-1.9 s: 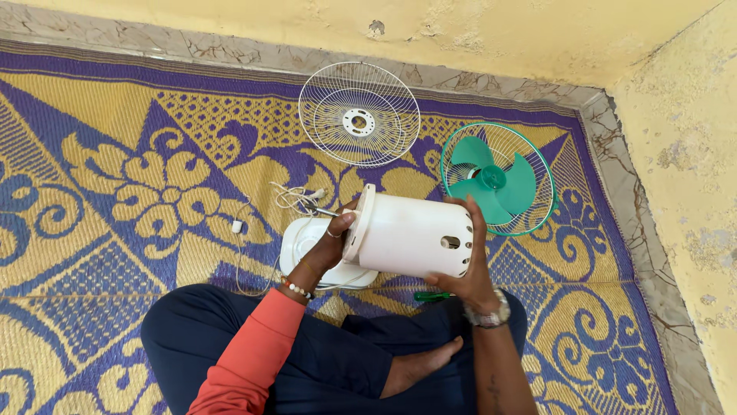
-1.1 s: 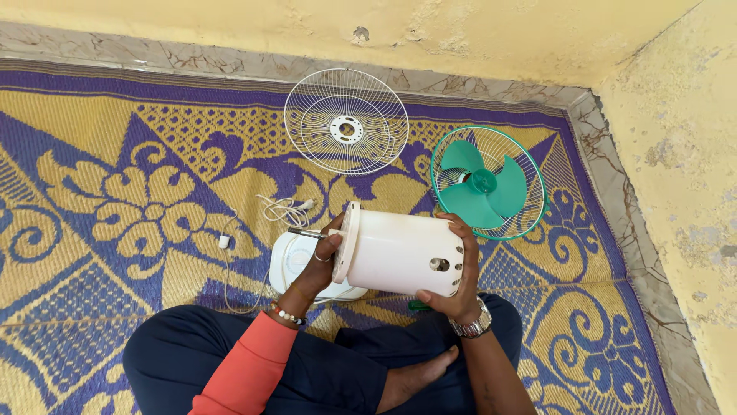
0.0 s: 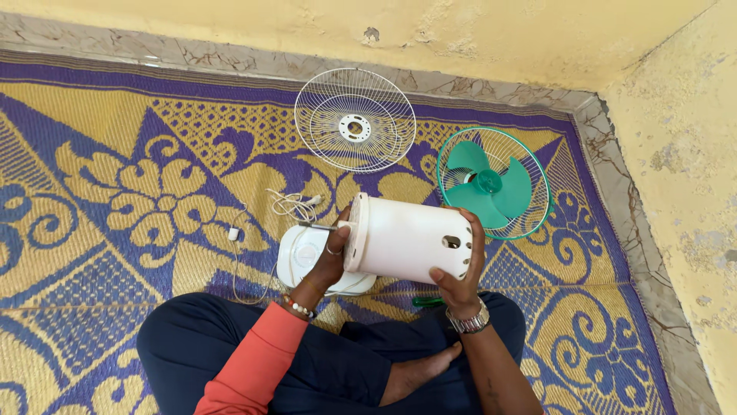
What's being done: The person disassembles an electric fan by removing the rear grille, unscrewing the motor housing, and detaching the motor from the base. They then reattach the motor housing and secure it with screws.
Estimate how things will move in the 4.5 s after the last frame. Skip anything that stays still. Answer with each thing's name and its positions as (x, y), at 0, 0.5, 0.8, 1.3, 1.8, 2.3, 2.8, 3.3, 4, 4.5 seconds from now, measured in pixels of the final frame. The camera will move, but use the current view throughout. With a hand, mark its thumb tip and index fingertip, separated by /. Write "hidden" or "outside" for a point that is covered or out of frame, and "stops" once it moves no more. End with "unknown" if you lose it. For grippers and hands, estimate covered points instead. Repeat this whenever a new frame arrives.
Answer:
left hand: (346, 230)/(366, 204) (348, 234)/(372, 211) (346, 233)/(371, 214) (350, 234)/(364, 221) (348, 231)/(367, 215) (346, 229)/(367, 215) (345, 230)/(361, 213) (345, 238)/(365, 218) stops
right hand: (431, 270)/(462, 212) (442, 274)/(468, 212) (435, 275)/(461, 210) (435, 281)/(467, 217) (437, 274)/(466, 212) (435, 264)/(466, 213) (437, 270)/(464, 211) (441, 276)/(465, 212) (451, 271)/(469, 207) (452, 268)/(472, 205)

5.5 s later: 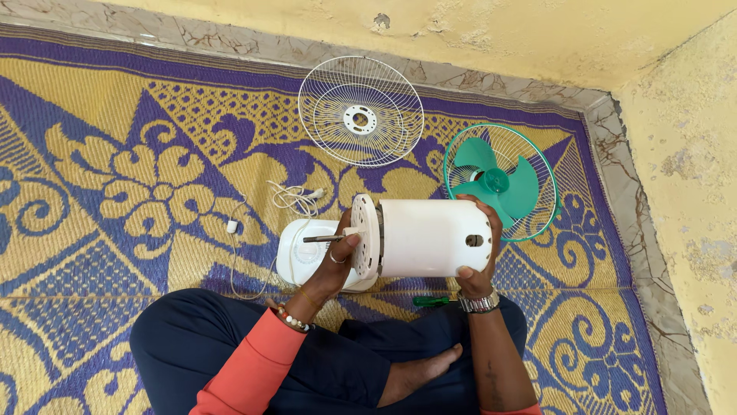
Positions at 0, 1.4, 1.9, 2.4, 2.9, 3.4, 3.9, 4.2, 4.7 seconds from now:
white fan body with base and motor: (309, 251) (384, 279) (320, 226) (321, 220) (350, 288) stops
left hand: (355, 237)/(368, 207) (394, 284)/(435, 197) (398, 283)/(422, 201) (394, 283)/(424, 202) (411, 280)/(422, 200) (389, 277)/(451, 209) (393, 283)/(453, 211) (399, 282)/(454, 206) (405, 273)/(440, 189)
right hand: (459, 270)/(480, 204) (427, 283)/(480, 219) (430, 296)/(481, 224) (419, 280)/(452, 233) (396, 274)/(401, 246) (392, 265)/(399, 251) (400, 263)/(398, 267) (401, 272)/(406, 263) (421, 273)/(416, 262)

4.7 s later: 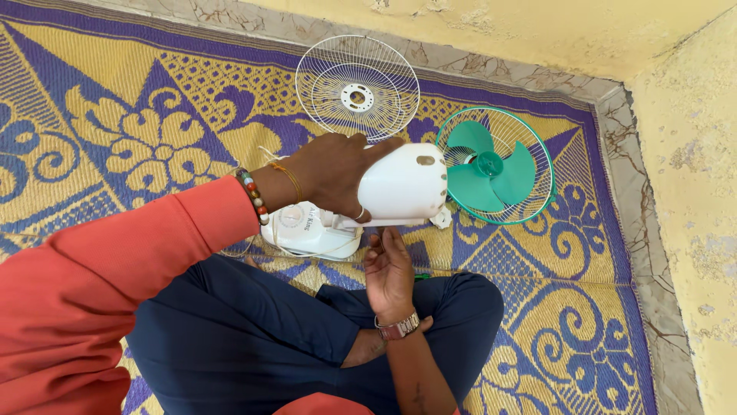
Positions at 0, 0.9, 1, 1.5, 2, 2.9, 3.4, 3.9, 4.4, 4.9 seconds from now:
white cylindrical motor cover: (402, 183) (405, 175) (404, 181) (403, 188) (404, 182) (401, 186) (473, 187) (463, 190) (458, 191) (456, 190)
left hand: (360, 220)/(399, 140) (369, 216)/(395, 131) (367, 219)/(399, 136) (364, 223)/(403, 151) (368, 218)/(397, 143) (399, 199)/(401, 130) (366, 257)/(362, 241) (377, 233)/(384, 208) (364, 223)/(374, 208) (364, 218)/(377, 213)
right hand: (389, 235)/(386, 226) (385, 226)/(385, 212) (385, 225)/(386, 217) (384, 224)/(384, 219) (391, 222)/(387, 218) (408, 225)/(442, 184) (473, 223)/(468, 197) (464, 226)/(459, 204) (457, 225)/(457, 208) (452, 225)/(460, 211)

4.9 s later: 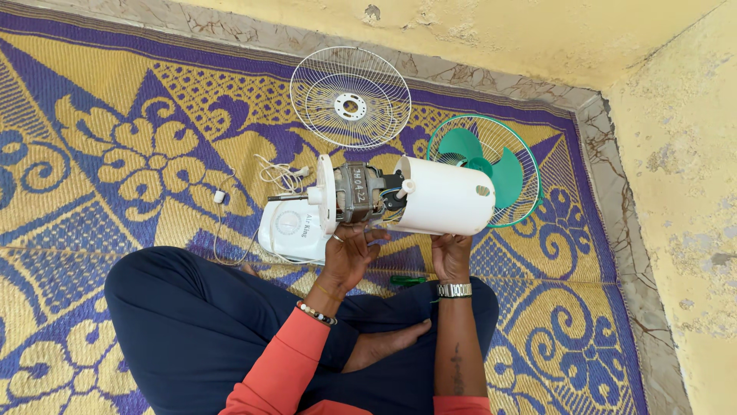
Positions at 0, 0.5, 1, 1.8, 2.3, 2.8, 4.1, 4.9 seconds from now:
white cylindrical motor cover: (446, 198) (454, 204) (464, 205) (418, 200) (401, 195) (401, 194) (375, 203) (377, 209)
white fan body with base and motor: (305, 231) (303, 230) (301, 227) (295, 225) (290, 221) (292, 224) (274, 226) (277, 228)
left hand: (358, 226)/(370, 220) (360, 221)/(372, 229) (364, 220)/(371, 222) (361, 218)/(374, 222) (345, 224)/(357, 224) (355, 237)/(362, 223) (310, 179)/(338, 176) (310, 180)/(337, 182)
right hand: (443, 232)/(450, 218) (451, 237)/(464, 217) (465, 242)/(472, 223) (415, 239)/(452, 194) (411, 224)/(453, 173) (413, 220)/(449, 169) (404, 221)/(419, 183) (407, 231)/(408, 200)

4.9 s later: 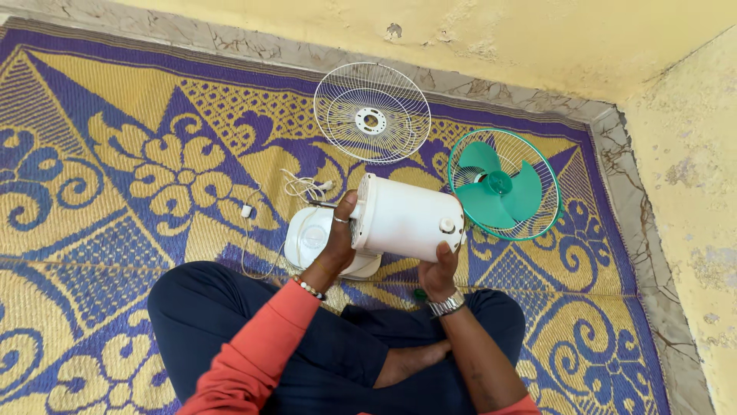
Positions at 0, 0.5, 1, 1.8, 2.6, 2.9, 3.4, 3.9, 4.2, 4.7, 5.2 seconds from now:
white cylindrical motor cover: (413, 220) (415, 209) (416, 212) (420, 215) (421, 216) (423, 214) (426, 216) (421, 215) (420, 214) (428, 218) (421, 219)
white fan body with base and motor: (318, 240) (316, 225) (317, 210) (313, 225) (320, 238) (345, 241) (343, 255) (335, 256) (332, 244) (311, 241) (305, 238)
left hand: (352, 193)/(375, 195) (353, 186)/(378, 181) (354, 191)/(377, 186) (354, 184)/(367, 176) (359, 180)/(374, 174) (348, 223)/(312, 170) (374, 263)/(399, 168) (376, 264)/(396, 169) (326, 185)/(334, 145) (320, 185)/(375, 185) (325, 196)/(360, 184)
right hand: (446, 242)/(442, 210) (439, 234)/(457, 183) (440, 233)/(458, 186) (448, 229)/(451, 182) (444, 231)/(452, 183) (447, 229)/(453, 181) (429, 248)/(462, 184) (435, 241)/(458, 184) (450, 250)/(457, 179) (482, 215)/(448, 190) (486, 218)/(447, 193)

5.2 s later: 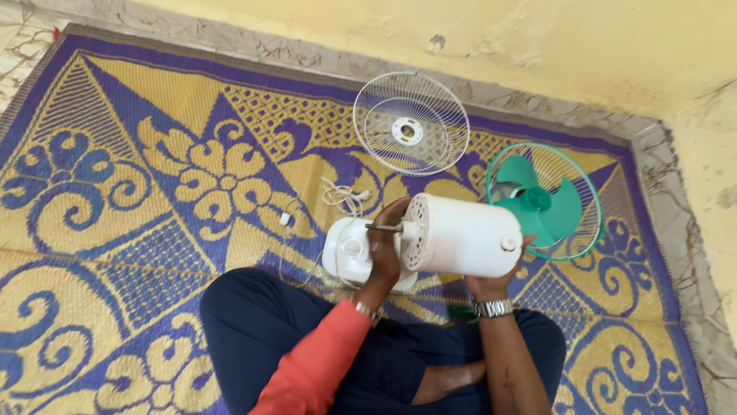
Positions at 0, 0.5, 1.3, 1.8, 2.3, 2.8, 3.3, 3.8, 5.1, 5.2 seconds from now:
white cylindrical motor cover: (469, 236) (477, 230) (480, 234) (471, 234) (456, 232) (469, 235) (486, 241) (465, 261) stops
white fan body with base and motor: (357, 251) (384, 247) (394, 250) (387, 250) (373, 245) (370, 251) (332, 227) (328, 223) (330, 232) (329, 230)
left hand: (380, 212)/(412, 199) (443, 244)/(423, 194) (426, 247)/(409, 201) (416, 256)/(408, 214) (421, 276)/(416, 245) (429, 262)/(424, 246) (385, 248)/(395, 229) (373, 239)/(385, 229) (405, 269)/(404, 224) (411, 269)/(407, 226)
right hand: (538, 240)/(495, 211) (548, 246)/(512, 199) (514, 270)/(521, 210) (504, 286)/(519, 226) (540, 284)/(551, 214) (476, 266)/(513, 209) (510, 251)/(511, 222) (493, 247)/(465, 235) (441, 282)/(479, 225) (440, 279)/(480, 224)

